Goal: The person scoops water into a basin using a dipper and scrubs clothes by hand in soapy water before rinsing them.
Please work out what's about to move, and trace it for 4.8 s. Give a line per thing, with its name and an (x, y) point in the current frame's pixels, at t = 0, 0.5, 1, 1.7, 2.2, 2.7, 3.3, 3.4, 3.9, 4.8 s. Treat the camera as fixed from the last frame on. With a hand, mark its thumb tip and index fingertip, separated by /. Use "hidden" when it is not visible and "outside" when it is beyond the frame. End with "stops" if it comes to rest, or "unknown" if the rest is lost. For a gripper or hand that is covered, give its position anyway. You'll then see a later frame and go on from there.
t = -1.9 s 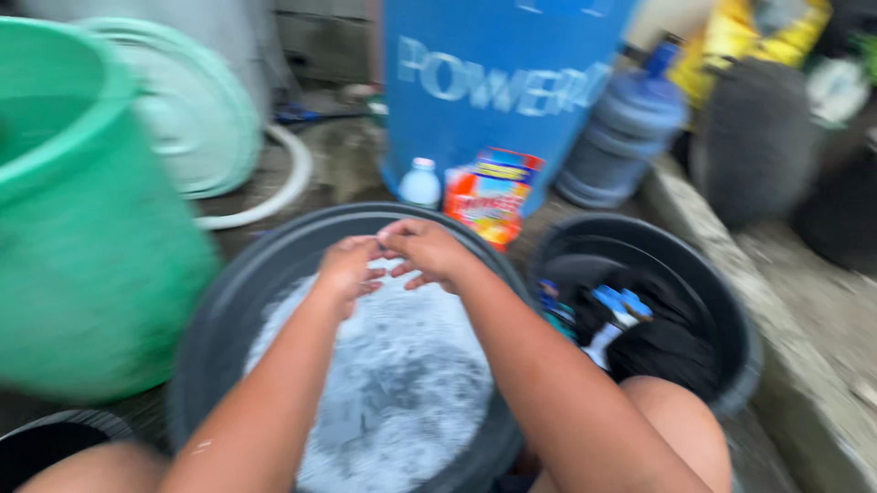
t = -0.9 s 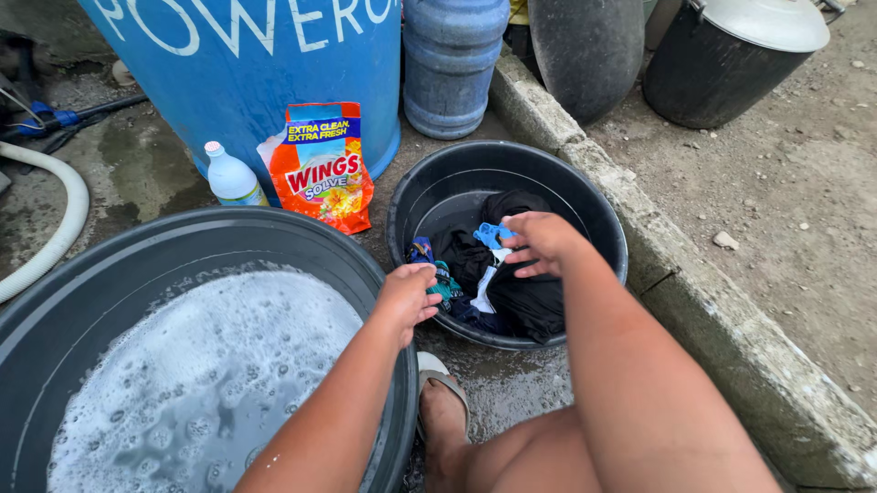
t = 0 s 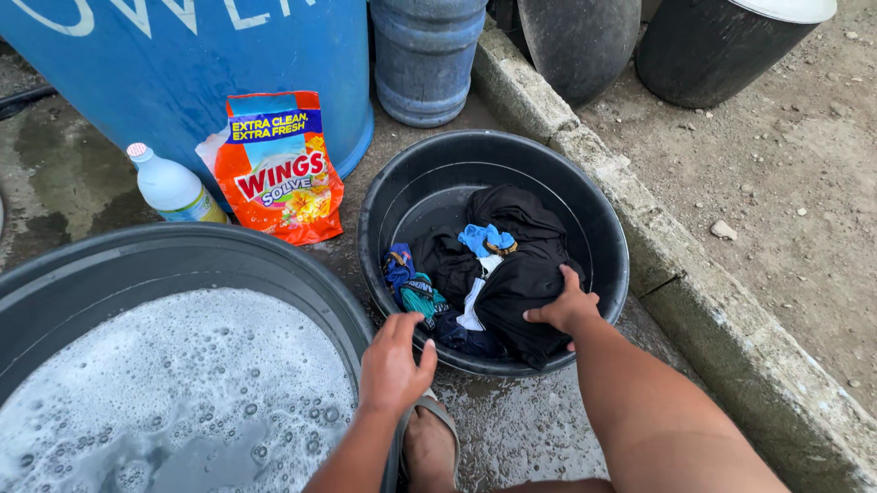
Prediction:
black shorts with a white tag: (445, 263) (445, 263) (445, 263) (455, 256) (467, 108) (153, 427) outside outside (10, 481) outside
large black garment: (525, 299) (549, 261) (558, 256) stops
left hand: (428, 342)/(419, 316) (437, 344)/(431, 323) (423, 302)/(423, 282) (426, 306)/(423, 285) (343, 320)/(340, 295) (0, 488)/(12, 457) (15, 466)/outside outside outside outside
right hand: (525, 317)/(567, 266) (587, 226)/(597, 218) (458, 274)/(455, 259) (469, 265)/(465, 239) (510, 101)/(532, 62) (206, 324)/(182, 290) outside outside (209, 294)/(201, 277) (171, 271)/(159, 265)

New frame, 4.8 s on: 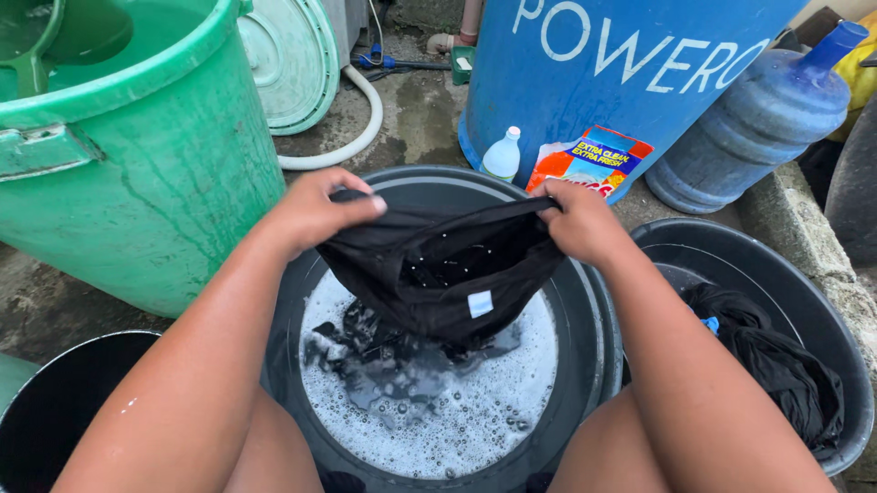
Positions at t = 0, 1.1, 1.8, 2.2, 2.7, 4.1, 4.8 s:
black shorts with a white tag: (438, 274) (473, 272) (455, 260) (460, 297) (454, 349) (450, 336) (440, 336)
left hand: (379, 206)/(366, 198) (327, 182)/(336, 177) (424, 248)/(422, 240) (394, 260)/(367, 259) (403, 361)/(426, 299) (399, 329)/(394, 316) (398, 309)/(395, 315)
right hand: (543, 212)/(537, 205) (534, 234)/(512, 187) (503, 218)/(491, 175) (531, 277)/(504, 234) (494, 334)/(489, 282) (495, 314)/(502, 316) (467, 300)/(476, 313)

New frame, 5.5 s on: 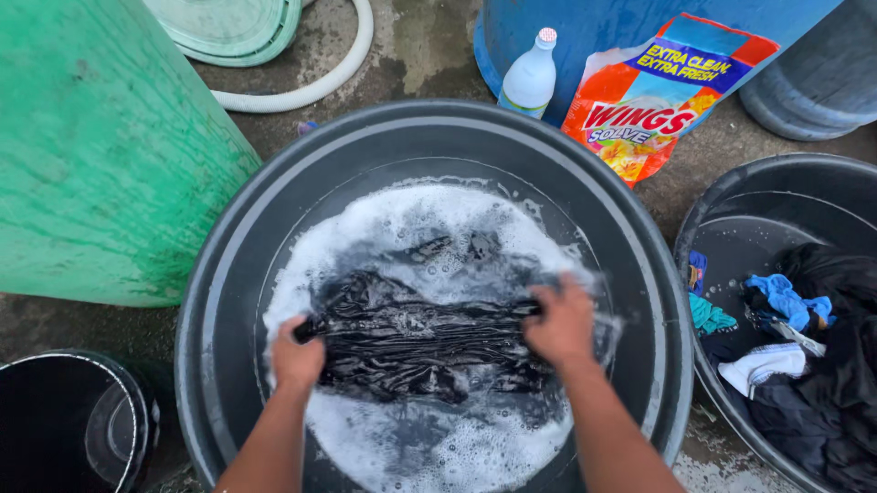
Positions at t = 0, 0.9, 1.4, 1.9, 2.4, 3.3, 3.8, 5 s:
black shorts with a white tag: (422, 345) (413, 341) (425, 334) (399, 384) (401, 297) (409, 355) (394, 336) (366, 350)
left hand: (317, 336)/(304, 321) (342, 313)/(309, 286) (341, 318)/(324, 298) (377, 323)/(404, 325) (360, 306)/(308, 288) (384, 320)/(390, 323) (373, 364)/(352, 316) (339, 339)/(384, 342)
right hand: (528, 319)/(532, 287) (508, 321)/(546, 324) (502, 326)/(522, 318) (379, 340)/(384, 347) (444, 336)/(466, 310) (432, 316)/(426, 300) (458, 374)/(473, 345) (340, 397)/(347, 389)

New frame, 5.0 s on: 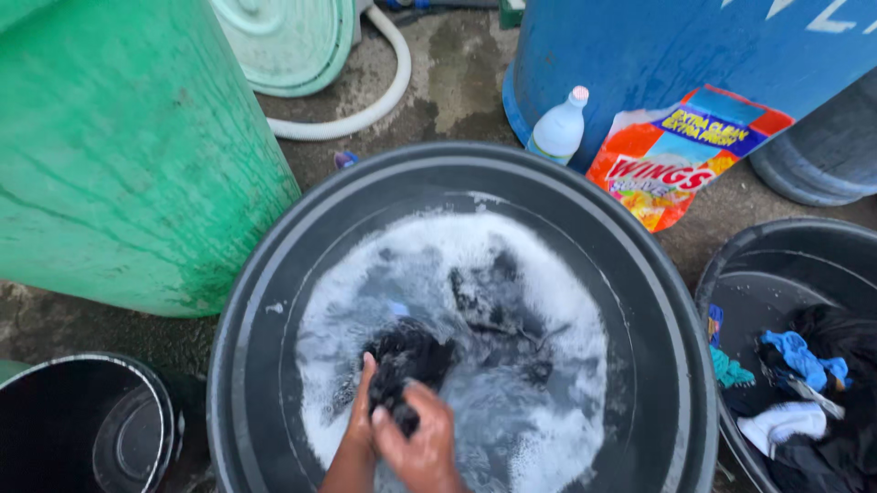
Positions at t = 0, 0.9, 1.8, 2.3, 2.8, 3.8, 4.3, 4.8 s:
black shorts with a white tag: (401, 370) (431, 293) (426, 365) (434, 395) (420, 353) (464, 169) (437, 350) (416, 330)
left hand: (371, 357)/(413, 363) (423, 411)/(414, 378) (362, 344)/(347, 344) (357, 335)/(392, 326) (364, 329)/(360, 317) (288, 30)/outside (365, 346)/(363, 334) (388, 347)/(407, 355)
right hand: (383, 413)/(389, 406) (542, 409)/(542, 396) (506, 306)/(507, 309) (366, 361)/(368, 362) (448, 329)/(468, 318) (668, 72)/(638, 54) (495, 338)/(507, 326) (404, 351)/(419, 360)

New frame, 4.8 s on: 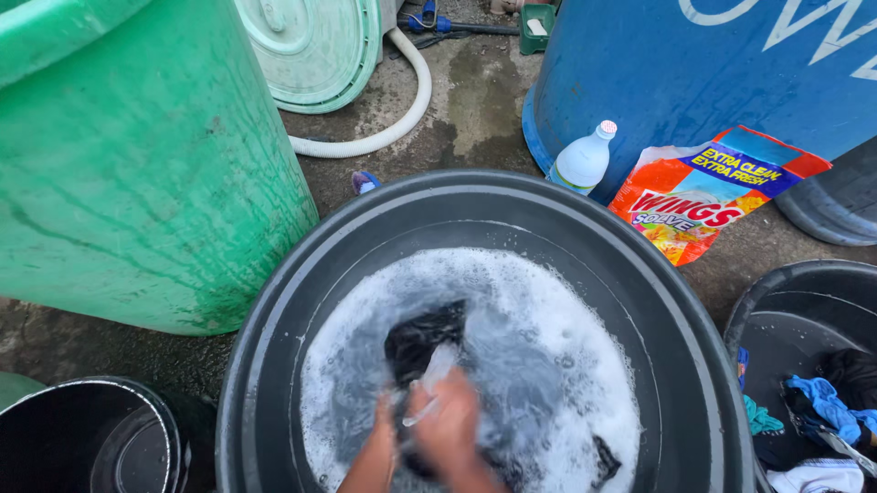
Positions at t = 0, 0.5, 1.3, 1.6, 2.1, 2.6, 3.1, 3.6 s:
black shorts with a white tag: (425, 363) (426, 409) (437, 416) (442, 403) (438, 395) (491, 199) (442, 294) (438, 366)
left hand: (395, 378)/(412, 386) (396, 367)/(417, 374) (392, 355)/(410, 369) (395, 361)/(389, 369) (360, 335)/(364, 338) (291, 17)/outside (373, 290)/(373, 274) (382, 454)/(378, 456)
right hand: (415, 388)/(430, 399) (410, 386)/(424, 389) (385, 381)/(389, 371) (466, 335)/(483, 337) (510, 335)/(513, 336) outside (507, 278)/(492, 270) (474, 419)/(475, 422)

